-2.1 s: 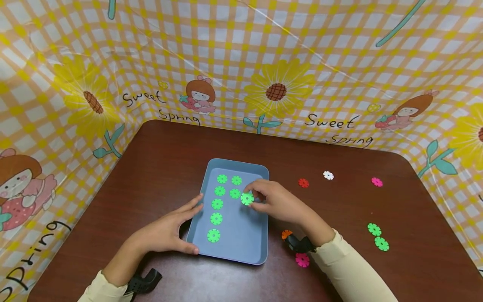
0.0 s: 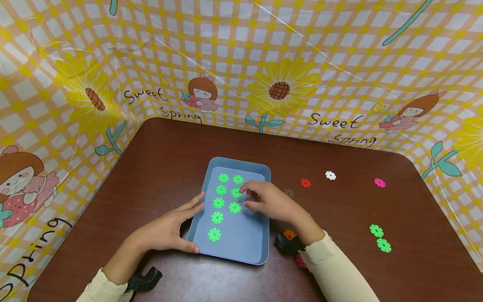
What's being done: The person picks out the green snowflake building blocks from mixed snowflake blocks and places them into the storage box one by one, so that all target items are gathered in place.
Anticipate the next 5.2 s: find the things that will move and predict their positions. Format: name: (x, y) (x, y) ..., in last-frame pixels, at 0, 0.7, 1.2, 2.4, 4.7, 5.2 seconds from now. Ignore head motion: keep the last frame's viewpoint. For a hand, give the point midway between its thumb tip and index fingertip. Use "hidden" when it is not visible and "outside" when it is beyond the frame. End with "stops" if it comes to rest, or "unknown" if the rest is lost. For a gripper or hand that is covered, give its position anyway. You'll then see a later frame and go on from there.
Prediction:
right hand: (255, 199) (299, 206) (344, 222) (386, 228) (385, 229) (379, 224)

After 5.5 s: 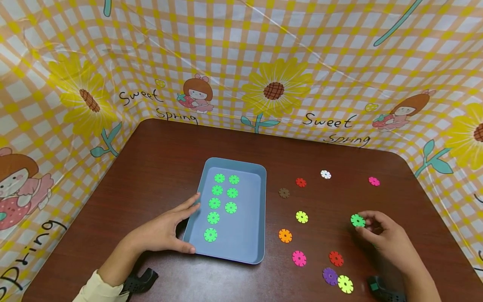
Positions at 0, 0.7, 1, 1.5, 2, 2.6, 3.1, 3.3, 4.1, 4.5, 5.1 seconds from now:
green snowflake block: (358, 221) (329, 223) (322, 222) (307, 216) (290, 213) (267, 212) (249, 213) (246, 212) (233, 219) (231, 222) (230, 222)
right hand: (367, 220) (338, 225) (331, 224) (318, 218) (301, 215) (279, 214) (262, 214) (258, 214) (245, 217) (244, 222) (243, 221)

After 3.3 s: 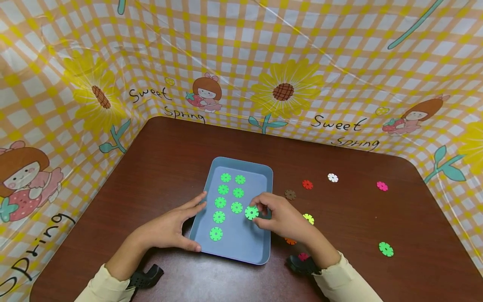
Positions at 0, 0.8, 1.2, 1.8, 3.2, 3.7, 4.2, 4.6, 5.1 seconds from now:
green snowflake block: (251, 213) (238, 219) (236, 222) stops
right hand: (265, 215) (251, 218) (250, 222) (249, 222) (358, 218) (392, 232) (396, 241) (394, 246) (391, 241)

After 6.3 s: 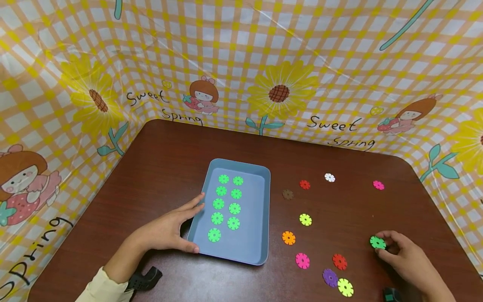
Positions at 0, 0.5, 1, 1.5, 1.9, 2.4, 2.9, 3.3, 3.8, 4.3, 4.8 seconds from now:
green snowflake block: (377, 243) (362, 236) (346, 230) (322, 223) (299, 219) (272, 219) (249, 225) (238, 230) (233, 238) (232, 238) hidden
right hand: (385, 240) (369, 234) (355, 230) (330, 224) (310, 220) (284, 220) (261, 226) (251, 231) (244, 237) (244, 238) unknown

